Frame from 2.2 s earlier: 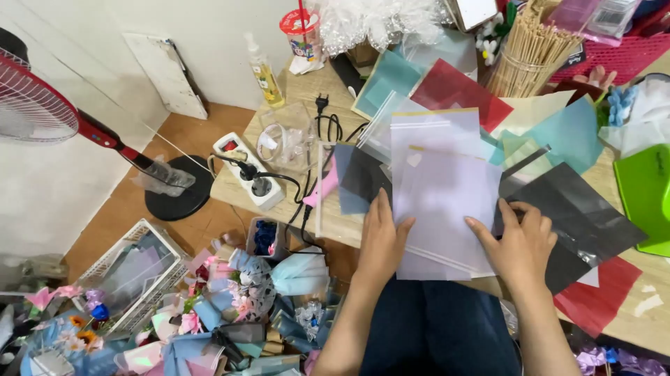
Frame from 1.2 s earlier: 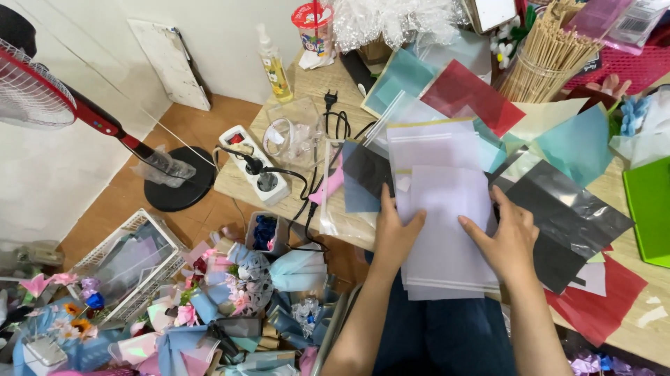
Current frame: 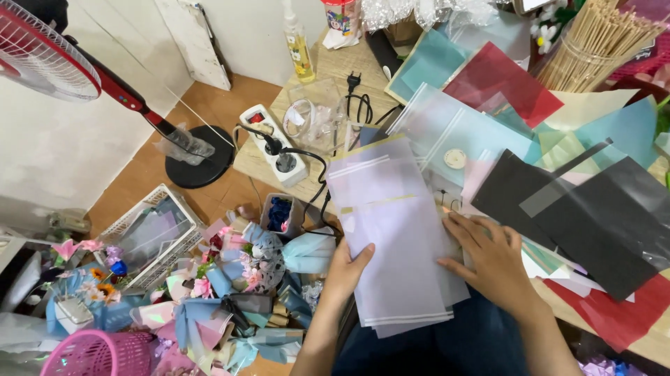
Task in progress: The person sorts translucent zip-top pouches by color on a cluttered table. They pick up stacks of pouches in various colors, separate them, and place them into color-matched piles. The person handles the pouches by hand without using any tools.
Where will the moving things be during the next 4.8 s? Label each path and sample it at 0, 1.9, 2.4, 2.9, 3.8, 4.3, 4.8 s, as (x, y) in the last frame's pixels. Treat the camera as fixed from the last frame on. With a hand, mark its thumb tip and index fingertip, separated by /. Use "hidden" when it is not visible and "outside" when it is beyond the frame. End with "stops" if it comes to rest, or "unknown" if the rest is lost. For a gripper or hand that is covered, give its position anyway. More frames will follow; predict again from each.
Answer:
stack of lavender gold-edged pouches: (392, 234) (397, 205) (440, 175) (436, 167) (435, 149) (437, 166) (519, 176)
pale lavender gold-edged pouch: hidden hidden (574, 213) (569, 217) (445, 205) (441, 221) (515, 240)
left hand: (371, 245)/(365, 229) (378, 229)/(370, 207) (406, 187)/(402, 177) (544, 213)/(528, 169) (411, 203)/(404, 194) (415, 206)/(380, 187) (476, 235)/(460, 200)

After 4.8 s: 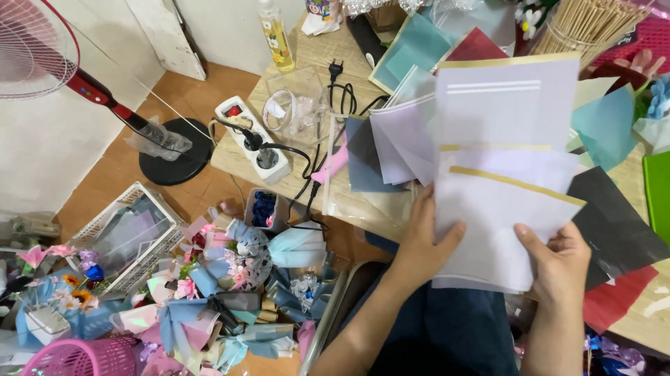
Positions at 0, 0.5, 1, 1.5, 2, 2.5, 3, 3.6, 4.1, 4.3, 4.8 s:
stack of lavender gold-edged pouches: (500, 162) (538, 162) (542, 148) stops
pale lavender gold-edged pouch: (500, 230) (541, 220) (576, 209) stops
frosted white-striped pouch: (403, 136) (414, 140) (488, 156) (519, 216) (637, 226) (533, 197) (539, 192) stops
small lilac pouches: (408, 146) (407, 142) (431, 150) (444, 187) (385, 168) (414, 181) (480, 228) (500, 220) (504, 237) stops
left hand: (460, 224)/(443, 188) (416, 175)/(379, 150) (465, 221)/(480, 195) (445, 216)/(400, 175) (365, 185)/(350, 192) (387, 198)/(378, 190) (446, 223)/(442, 218) (481, 236)/(473, 216) (488, 225)/(478, 211) (467, 234)/(474, 207) (502, 238)/(489, 219)
right hand: (521, 227)/(539, 208) (560, 219)/(596, 221) (528, 231)/(506, 183) (500, 229)/(497, 213) (668, 241)/(668, 231) (499, 202)/(516, 201) (505, 247)/(522, 204) (543, 242)/(542, 255) (553, 258)/(562, 237) (530, 252)/(553, 236) (536, 268)/(555, 230)

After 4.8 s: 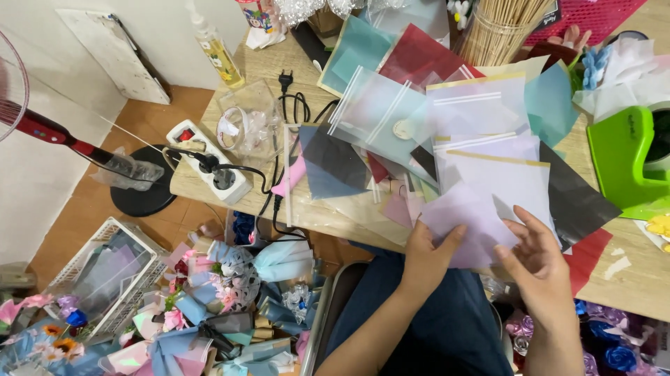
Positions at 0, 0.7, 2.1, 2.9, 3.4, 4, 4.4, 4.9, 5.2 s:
stack of lavender gold-edged pouches: (482, 136) (481, 140) (499, 157) (528, 151) stops
pale lavender gold-edged pouch: (508, 193) (490, 204) (505, 193) (534, 190) stops
light blue white-striped pouch: hidden hidden (437, 120) (439, 117) hidden hidden hidden hidden (449, 110)
small lilac pouches: (468, 225) (484, 213) (520, 205) (535, 207) stops
small pink gold-edged pouch: hidden hidden (421, 219) (428, 210) (352, 192) (429, 205) (437, 174) (410, 176) (358, 195)
translucent lavender white-striped pouch: hidden hidden hidden hidden (378, 120) (378, 120) (384, 110) (401, 124) (355, 137)
long purple-blue gradient pouch with emblem: (387, 113) (387, 113) (387, 113) (405, 101) (427, 78) (435, 74) (449, 65) (461, 60) (414, 86)
left hand: (462, 227)/(450, 209) (468, 222)/(441, 186) (365, 199)/(358, 177) (405, 208)/(396, 188) (328, 200)/(322, 176) (420, 193)/(409, 154) (432, 125)/(415, 126) (389, 137)/(383, 134) (340, 157)/(332, 139)
right hand: (498, 251)/(512, 211) (502, 205)/(544, 188) (452, 214)/(471, 176) (453, 167)/(448, 166) (472, 161)/(467, 164) (474, 171)/(462, 155) (467, 173)/(469, 151) (479, 171)/(476, 143) (441, 179)/(432, 163)

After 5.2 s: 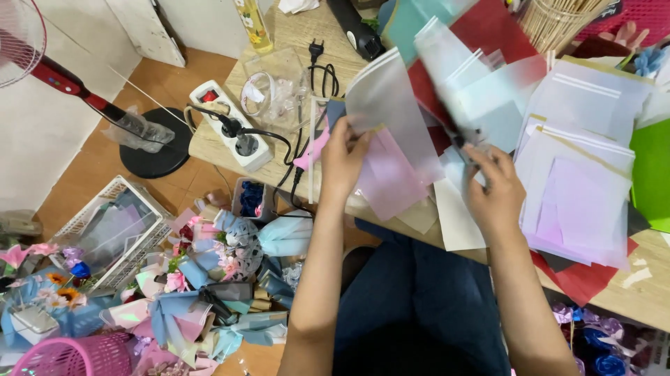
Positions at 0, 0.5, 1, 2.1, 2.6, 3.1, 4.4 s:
stack of lavender gold-edged pouches: (582, 144) (582, 144) (563, 143) (527, 134) (339, 175) (344, 172) (321, 141)
black pouch with clear flap: (568, 230) (568, 230) (568, 230) (631, 210) (580, 191) hidden hidden
small pink gold-edged pouch: (387, 175) (469, 207) (562, 203) (497, 191) (342, 236) (346, 231) (332, 198)
translucent lavender white-striped pouch: (393, 115) (480, 135) (556, 180) (522, 164) (351, 208) (349, 202) (325, 169)
long purple-blue gradient pouch with emblem: (461, 68) (441, 85) (441, 85) (441, 85) (441, 85) (441, 85) (434, 82)
left hand: (372, 135)/(365, 116) (462, 161)/(443, 140) (511, 183)/(493, 156) (481, 161)/(478, 150) (328, 215)/(325, 204) (332, 210)/(331, 197) (310, 177)/(270, 139)
right hand: (471, 170)/(466, 151) (483, 194)/(508, 161) (578, 188)/(609, 196) (614, 198)/(623, 190) (521, 234)/(533, 203) unknown

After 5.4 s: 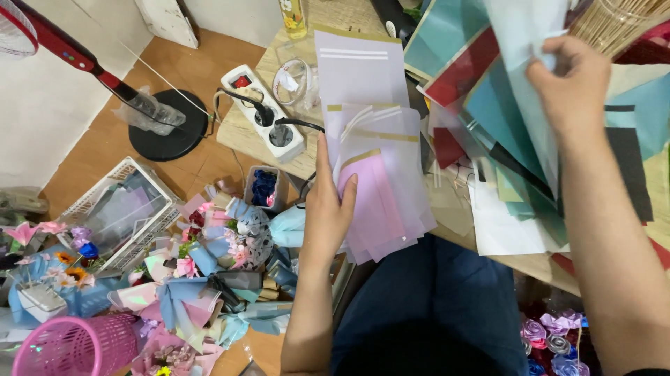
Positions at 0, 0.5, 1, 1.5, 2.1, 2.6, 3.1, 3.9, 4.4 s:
stack of lavender gold-edged pouches: (372, 141) (423, 145) (429, 120) (505, 117) stops
small pink gold-edged pouch: (372, 201) (398, 195) (406, 160) (410, 156) (410, 156) (410, 156) (410, 156) (410, 156) hidden
translucent lavender white-striped pouch: (377, 172) (405, 166) (417, 140) hidden hidden hidden hidden hidden hidden
long purple-blue gradient pouch with emblem: (523, 63) (545, 127) (563, 183) (562, 189) (566, 186) (591, 210) (635, 253) (594, 206) (478, 155)
long light blue pouches: (534, 94) (553, 166) (571, 231) (565, 232) (614, 235) (625, 224) (644, 205) (621, 181) (606, 194)
long teal pouch: (508, 115) (503, 132) (497, 149) (497, 149) (526, 219) (540, 192) (551, 150) stops
left hand: (353, 177)/(319, 135) (383, 170)/(346, 119) (387, 137)/(363, 103) (476, 206)/(459, 166) (505, 227)/(489, 183) (525, 228)/(504, 189) (574, 220)/(563, 168) (505, 211)/(516, 199) (419, 157)/(404, 132)

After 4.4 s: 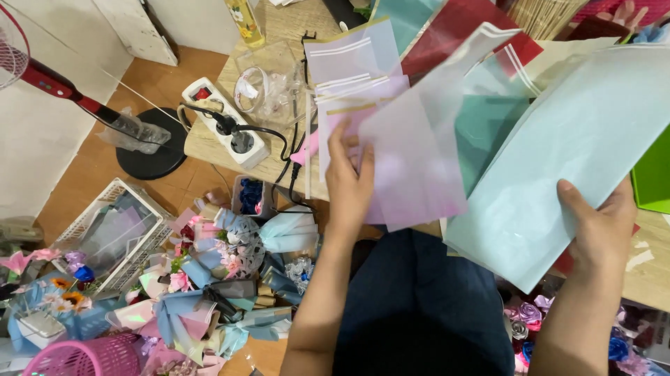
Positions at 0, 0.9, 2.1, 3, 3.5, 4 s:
long purple-blue gradient pouch with emblem: (424, 141) (362, 95) stops
long light blue pouches: (560, 167) (526, 158) (399, 169) (380, 161) (413, 172) (422, 107)
long teal pouch: (487, 131) hidden (509, 181) (542, 163) (464, 189) (439, 210)
left hand: (369, 149)/(353, 125) (483, 208)/(459, 171) (388, 187)/(378, 160) (383, 189)/(369, 160) (413, 198)/(414, 182) (416, 208)/(407, 183)
right hand: (565, 184)/(596, 161) (531, 195)/(542, 178) (494, 251)/(496, 205) (567, 227)/(568, 210) (476, 268)/(444, 227) (484, 248)/(497, 192)

